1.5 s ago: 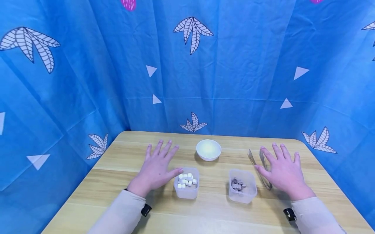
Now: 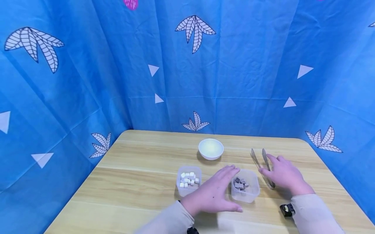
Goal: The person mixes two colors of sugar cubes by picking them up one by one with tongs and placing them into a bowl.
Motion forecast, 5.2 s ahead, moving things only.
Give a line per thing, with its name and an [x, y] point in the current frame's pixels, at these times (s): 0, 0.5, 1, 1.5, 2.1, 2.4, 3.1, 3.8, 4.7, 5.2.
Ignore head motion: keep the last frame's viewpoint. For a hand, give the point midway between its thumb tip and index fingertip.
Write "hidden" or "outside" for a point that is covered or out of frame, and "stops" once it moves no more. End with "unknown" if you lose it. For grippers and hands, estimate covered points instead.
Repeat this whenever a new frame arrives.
metal tongs: [264, 168] [264, 168] [264, 168] [266, 167] [264, 162] [264, 157] [262, 162] [258, 173] stops
left hand: [239, 188] [239, 180] [237, 179] [237, 181] stops
right hand: [261, 162] [262, 166] [262, 175] [269, 176] [269, 166] [268, 161] [269, 164] [262, 174] [258, 179] [259, 177]

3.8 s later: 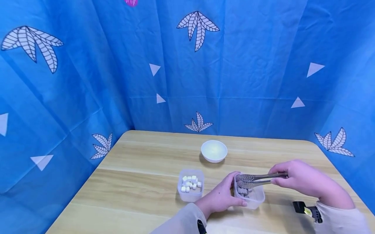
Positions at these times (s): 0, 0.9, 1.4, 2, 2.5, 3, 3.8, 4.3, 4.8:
metal tongs: [263, 179] [259, 182] [261, 181] [268, 175] [266, 163] [257, 153] [246, 155] stops
brown sugar cube: hidden hidden hidden [242, 177] [237, 159] [230, 146] [223, 152] [225, 153] [214, 156]
right hand: [268, 180] [263, 184] [265, 182] [274, 177] [274, 166] [262, 155] [249, 158] [249, 159] [252, 160]

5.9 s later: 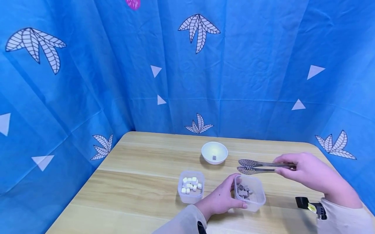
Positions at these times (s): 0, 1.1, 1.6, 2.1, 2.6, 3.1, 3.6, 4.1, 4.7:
metal tongs: [267, 167] [261, 184] [264, 182] [258, 183] [256, 183] [260, 178] [257, 182] [261, 180] [259, 165]
brown sugar cube: hidden hidden hidden hidden hidden hidden hidden [241, 181] [232, 162]
right hand: [273, 169] [267, 185] [268, 184] [264, 185] [262, 186] [265, 183] [262, 184] [266, 182] [263, 167]

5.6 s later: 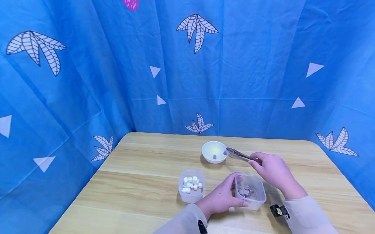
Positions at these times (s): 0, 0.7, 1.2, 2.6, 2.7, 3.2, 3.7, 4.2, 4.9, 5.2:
metal tongs: [244, 157] [256, 160] [266, 168] [260, 185] [260, 185] [266, 177] [257, 156] [245, 156] stops
brown sugar cube: [225, 153] [210, 156] stops
brown sugar cube: hidden hidden hidden hidden hidden [244, 181] [233, 151] [226, 150] [213, 154] [213, 154]
right hand: [247, 161] [260, 161] [272, 167] [264, 186] [264, 185] [269, 176] [260, 158] [247, 158] stops

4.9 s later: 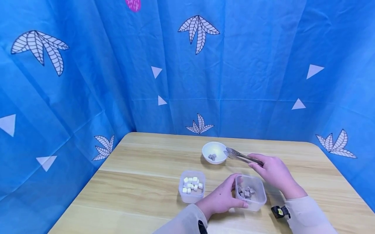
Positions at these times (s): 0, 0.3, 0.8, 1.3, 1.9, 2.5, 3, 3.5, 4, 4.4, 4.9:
metal tongs: [245, 157] [247, 158] [259, 160] [266, 171] [263, 185] [265, 181] [261, 163] [246, 158] [244, 158] [244, 159] [253, 159]
brown sugar cube: hidden hidden hidden hidden hidden [242, 186] [235, 162] [226, 153] [225, 153] [216, 157] [216, 157]
right hand: [246, 160] [249, 160] [262, 161] [271, 171] [268, 186] [268, 183] [265, 164] [248, 160] [246, 161] [246, 161] [255, 160]

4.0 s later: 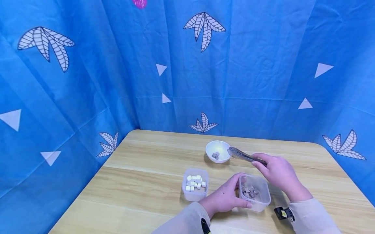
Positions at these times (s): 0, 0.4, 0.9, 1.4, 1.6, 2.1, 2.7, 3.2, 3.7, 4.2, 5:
metal tongs: [248, 157] [248, 158] [257, 158] [269, 165] [274, 170] [274, 184] [265, 191] [263, 187] [265, 188] [273, 180] [267, 186]
brown sugar cube: [229, 151] [219, 156] stops
right hand: [250, 160] [250, 160] [260, 159] [273, 165] [278, 169] [281, 183] [267, 193] [267, 188] [268, 189] [276, 181] [271, 188]

